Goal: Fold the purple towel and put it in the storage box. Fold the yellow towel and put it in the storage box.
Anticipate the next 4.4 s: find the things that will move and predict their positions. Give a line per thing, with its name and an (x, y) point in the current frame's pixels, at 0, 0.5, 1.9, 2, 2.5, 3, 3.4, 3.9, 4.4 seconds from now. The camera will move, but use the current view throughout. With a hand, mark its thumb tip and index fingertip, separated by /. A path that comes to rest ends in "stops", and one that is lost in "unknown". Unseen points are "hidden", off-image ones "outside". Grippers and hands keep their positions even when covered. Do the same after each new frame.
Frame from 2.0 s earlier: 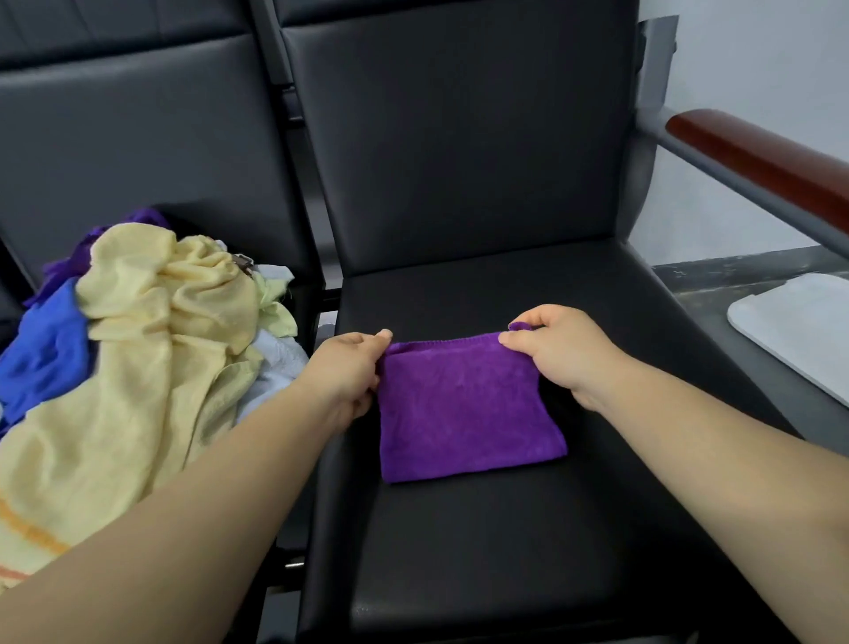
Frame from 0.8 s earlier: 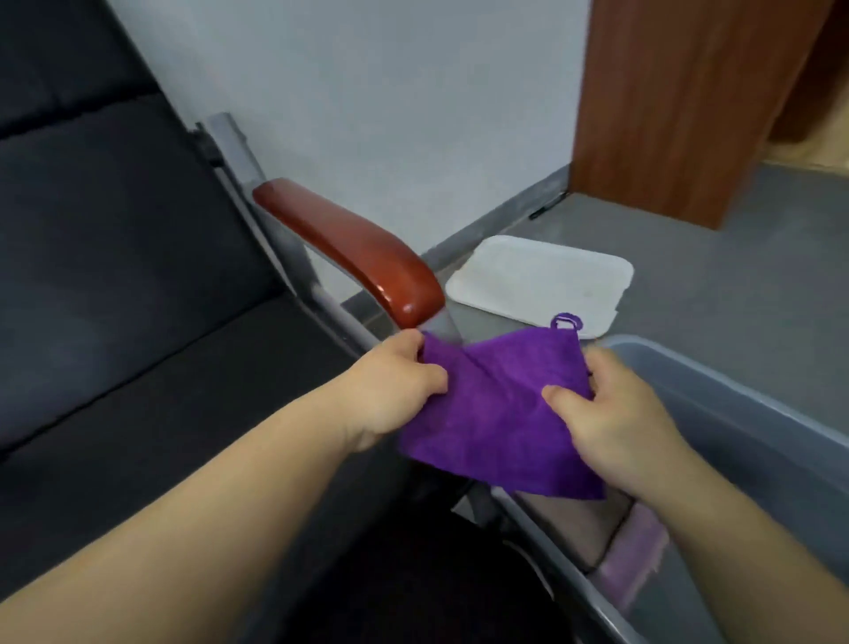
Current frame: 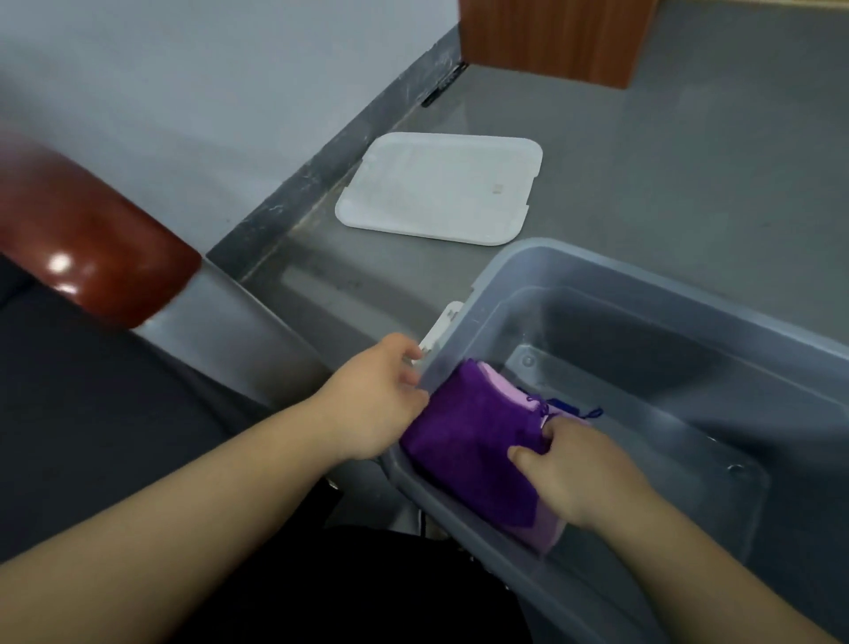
purple towel: (478, 445) (451, 584) hidden hidden hidden hidden hidden hidden hidden
left hand: (422, 390)/(422, 360) (211, 488)/(200, 437) unknown
right hand: (512, 442)/(536, 460) (293, 452)/(307, 387) unknown

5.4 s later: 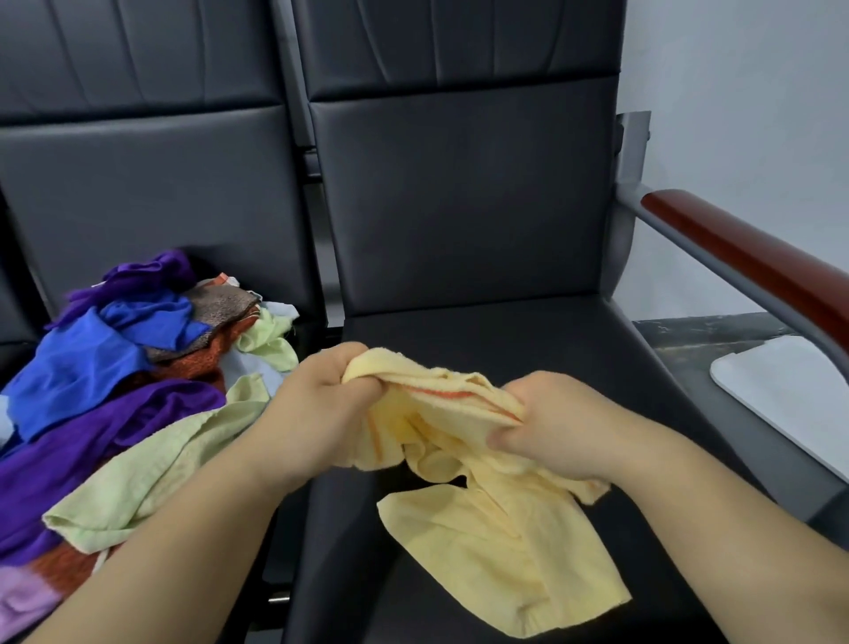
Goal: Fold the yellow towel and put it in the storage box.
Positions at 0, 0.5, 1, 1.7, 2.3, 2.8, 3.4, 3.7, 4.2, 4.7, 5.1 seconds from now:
yellow striped towel: (484, 485) (474, 479) (482, 464) (470, 453) (457, 463) (446, 456) (463, 419) (469, 412) (445, 330) (462, 472) (474, 526)
left hand: (379, 372)/(387, 380) (387, 391)/(409, 393) (395, 363)/(408, 351) (442, 436)/(437, 406) (397, 424)/(394, 418) (423, 425)/(423, 380) (411, 421)/(402, 364) (361, 378)/(364, 371) (355, 344)/(351, 330) (385, 504)/(352, 478) (379, 488)/(354, 494)
right hand: (481, 444)/(500, 441) (471, 473)/(463, 428) (474, 455)/(466, 416) (501, 369)/(499, 390) (477, 375)/(465, 364) (487, 418)/(508, 429) (508, 416)/(518, 413) (516, 401)/(513, 391) (510, 355)/(513, 346) (508, 462)/(543, 452) (515, 492)/(527, 496)

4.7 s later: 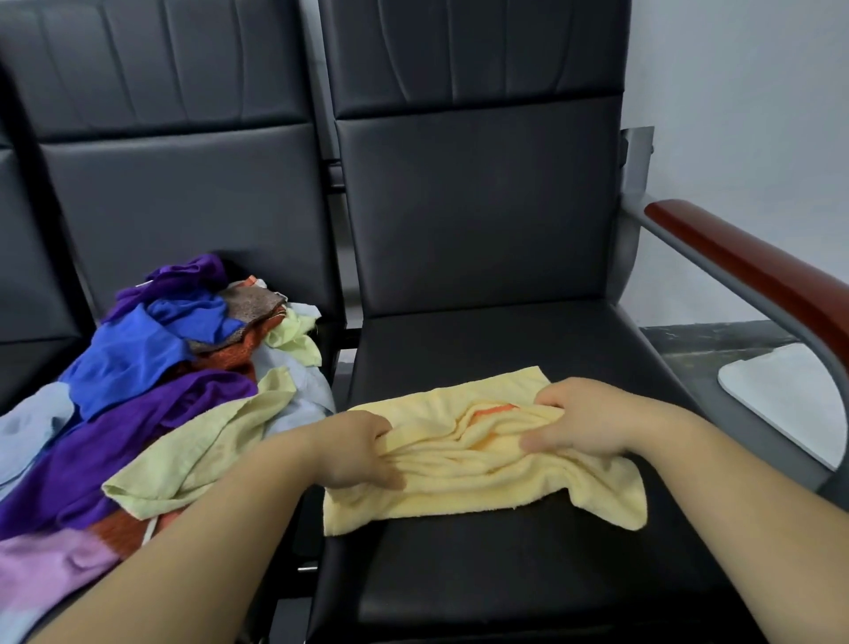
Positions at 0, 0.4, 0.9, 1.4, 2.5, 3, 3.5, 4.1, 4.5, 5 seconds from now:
yellow striped towel: (475, 454) (486, 503) (486, 499) (486, 499) (479, 492) (476, 488) (468, 445) (468, 343) (482, 465) (480, 436)
left hand: (405, 483)/(375, 459) (399, 468)/(376, 473) (376, 420)/(367, 440) (367, 422)/(360, 430) (348, 415)/(337, 415) (320, 415)/(306, 415) (326, 394)/(324, 385) (329, 364)/(327, 380) (332, 419)/(325, 433) (344, 371)/(346, 382)
right hand: (517, 446)/(550, 438) (524, 472)/(534, 477) (544, 430)/(557, 435) (559, 403)/(558, 403) (548, 406)/(547, 400) (556, 411)/(577, 404) (568, 357)/(563, 362) (594, 330)/(591, 338) (597, 412)/(590, 418) (582, 372)/(585, 362)

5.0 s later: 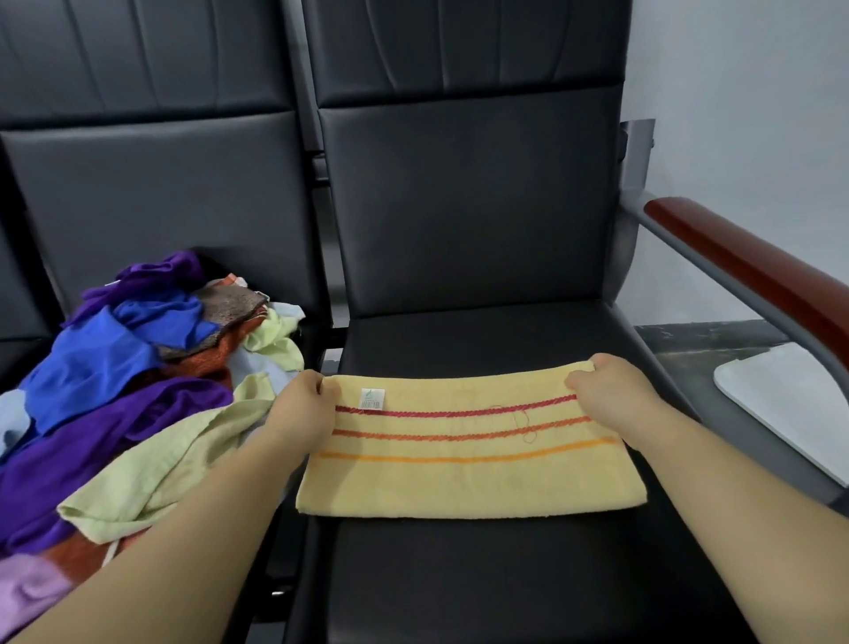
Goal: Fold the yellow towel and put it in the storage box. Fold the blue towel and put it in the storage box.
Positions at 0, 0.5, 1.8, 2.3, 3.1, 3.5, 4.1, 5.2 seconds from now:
yellow striped towel: (468, 447) (471, 445) (437, 424) (456, 510) (447, 478) (546, 387) outside hidden
left hand: (326, 378)/(329, 390) (348, 393)/(331, 387) (465, 545)/(485, 481) (366, 460)/(371, 471) (393, 428)/(377, 443) (486, 352)/(508, 339) outside (715, 493)/(718, 425)
right hand: (576, 380)/(579, 369) (560, 386)/(587, 369) (509, 575)/(499, 505) (487, 447)/(478, 450) (473, 431)/(499, 443) (591, 313)/(592, 316) outside (775, 486)/(774, 432)

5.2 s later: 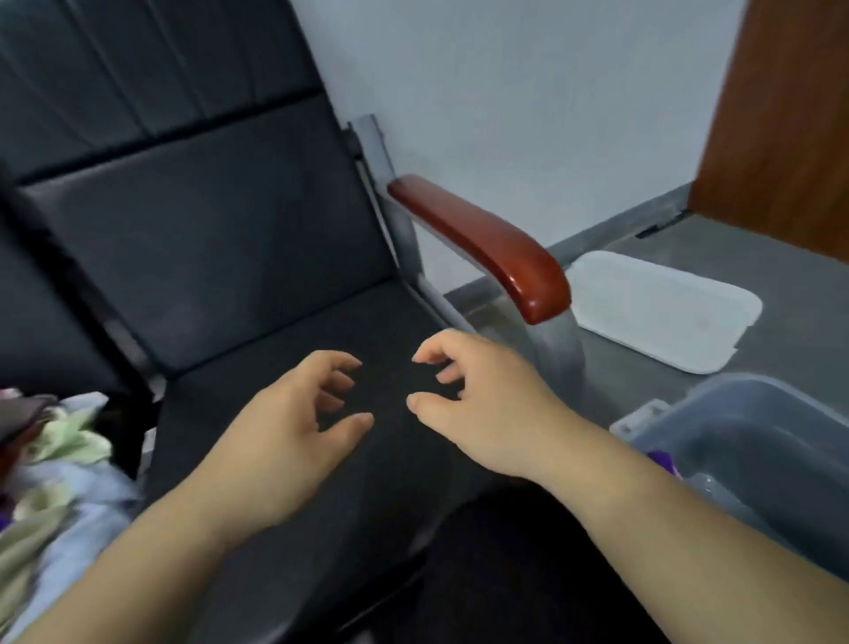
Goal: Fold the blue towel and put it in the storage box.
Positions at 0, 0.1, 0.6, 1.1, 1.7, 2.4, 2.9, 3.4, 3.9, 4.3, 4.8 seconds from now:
blue towel: outside outside outside outside outside outside (142, 464) (246, 471) (248, 467) (197, 498) (173, 494)
left hand: (374, 416)/(365, 363) (263, 438)/(245, 378) outside outside outside outside (50, 472)/(70, 470) (209, 515)/(225, 481) (212, 466)/(206, 470) (134, 451)/(136, 468) (95, 479)/(94, 483)
right hand: (407, 391)/(409, 350) (294, 403)/(298, 354) outside outside outside outside (179, 400)/(166, 413) (306, 489)/(301, 469) (257, 425)/(239, 439) (245, 462)/(243, 448) (269, 413)/(278, 409)

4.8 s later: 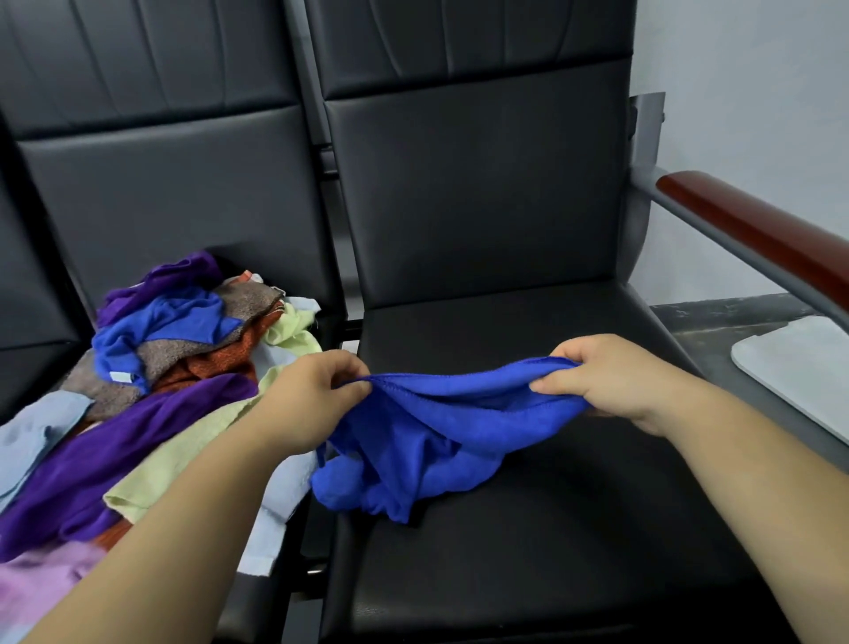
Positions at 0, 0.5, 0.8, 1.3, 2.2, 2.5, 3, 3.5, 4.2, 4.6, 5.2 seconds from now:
blue towel: (431, 429) (425, 428) (423, 436) (420, 419) (413, 408) (415, 385) (493, 322) (498, 456) (504, 455) (498, 444) (495, 448)
left hand: (365, 384)/(367, 388) (379, 380)/(358, 395) (358, 417)/(354, 414) (349, 369)/(348, 378) (306, 356)/(316, 372) (320, 320)/(333, 332) (350, 329)/(356, 349) (377, 406)/(367, 431) (429, 417)/(412, 407) (422, 418)/(404, 404) (416, 400)/(407, 399)
right hand: (532, 389)/(541, 388) (519, 372)/(534, 374) (524, 378)/(540, 376) (542, 368)/(552, 380) (564, 341)/(548, 335) (552, 322)/(535, 306) (619, 295)/(602, 300) (619, 422)/(612, 429) (557, 405)/(573, 402) (569, 367)/(568, 339) (571, 405)/(582, 404)

